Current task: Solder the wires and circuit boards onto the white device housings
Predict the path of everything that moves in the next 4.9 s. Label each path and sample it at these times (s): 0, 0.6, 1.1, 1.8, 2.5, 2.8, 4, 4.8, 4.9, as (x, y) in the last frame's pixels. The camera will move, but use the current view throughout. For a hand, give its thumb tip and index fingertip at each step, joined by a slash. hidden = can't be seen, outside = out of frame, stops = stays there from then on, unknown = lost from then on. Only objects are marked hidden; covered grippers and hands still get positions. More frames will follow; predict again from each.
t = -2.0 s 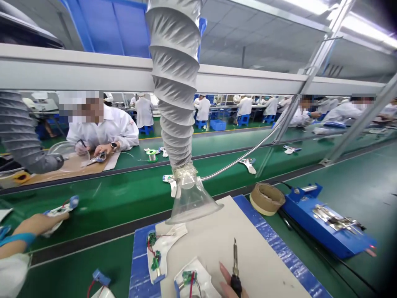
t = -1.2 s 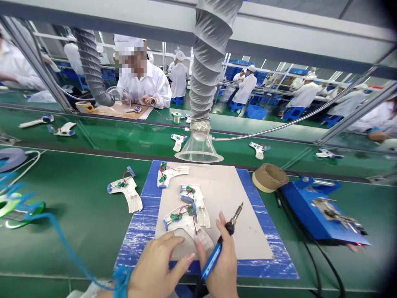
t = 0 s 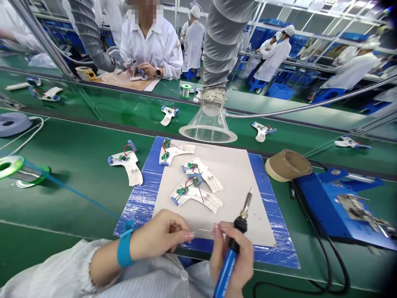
blue-handled soldering iron: (239, 225) (229, 199) (239, 212) (220, 227) (215, 225) (215, 226) (218, 222) (215, 221) (215, 220)
thin silver solder wire: (203, 231) (195, 197) (189, 173) (189, 184) stops
left hand: (196, 235)/(187, 242) (195, 179)/(194, 178) (182, 177)/(183, 182) (179, 182)/(177, 186) (179, 181)/(176, 186) (180, 182)/(176, 186) stops
right hand: (216, 229)/(224, 230) (212, 208)/(216, 196) (227, 216)/(232, 207) (223, 232)/(222, 225) (218, 230)/(214, 222) (219, 231)/(215, 224) (220, 228)/(219, 219) (216, 226)/(216, 218) (217, 226)/(216, 218)

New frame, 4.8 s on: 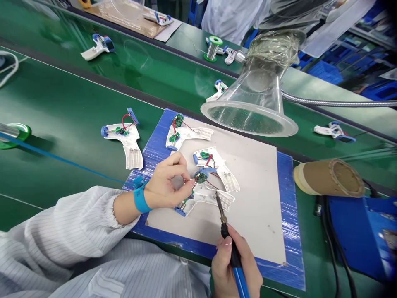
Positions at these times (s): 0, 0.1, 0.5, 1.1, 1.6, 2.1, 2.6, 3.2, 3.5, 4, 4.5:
blue-handled soldering iron: (225, 231) (225, 231) (227, 231) (230, 231) (235, 217) (230, 214) (242, 227) (227, 242) (224, 241) stops
white housing with circuit boards: (202, 195) (202, 195) (202, 195) (202, 195) (206, 197) (206, 197) (209, 200) (205, 199) stops
left hand: (193, 179)/(189, 186) (193, 179)/(189, 186) (192, 178)/(188, 185) (192, 174)/(187, 181) (211, 183)/(212, 186) (194, 192)/(191, 198) (209, 192)/(211, 198) (207, 193)/(207, 200) stops
right hand: (226, 238)/(227, 229) (226, 238)/(227, 229) (228, 239)/(228, 229) (231, 238)/(232, 229) (220, 218)/(229, 202) (216, 220)/(226, 203) (227, 226)/(236, 216) (225, 249)/(232, 241) (224, 247)/(230, 238) (225, 249)/(226, 240) (225, 248)/(227, 239)

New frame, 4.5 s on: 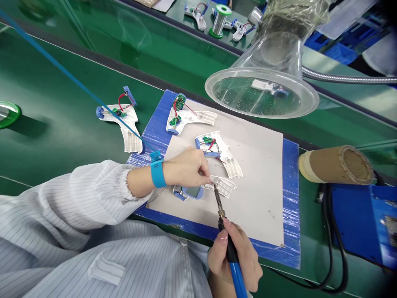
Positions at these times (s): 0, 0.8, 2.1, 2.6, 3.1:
blue-handled soldering iron: (223, 224) (227, 225) (230, 217) (227, 216) (231, 216)
right hand: (226, 230)/(228, 221) (228, 231)/(231, 221) (229, 222)/(236, 212) (225, 221)/(229, 211) (228, 221)/(233, 210)

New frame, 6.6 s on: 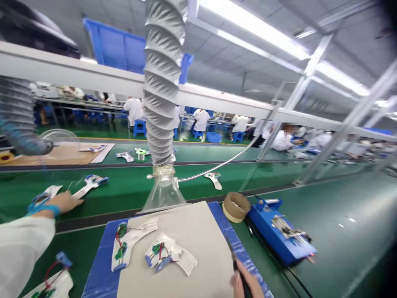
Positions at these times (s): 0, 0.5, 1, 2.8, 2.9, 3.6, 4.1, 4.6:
blue-handled soldering iron: hidden (240, 226) (246, 244) (208, 293) (209, 292) outside outside outside
thin silver solder wire: hidden hidden hidden outside outside (151, 291) stops

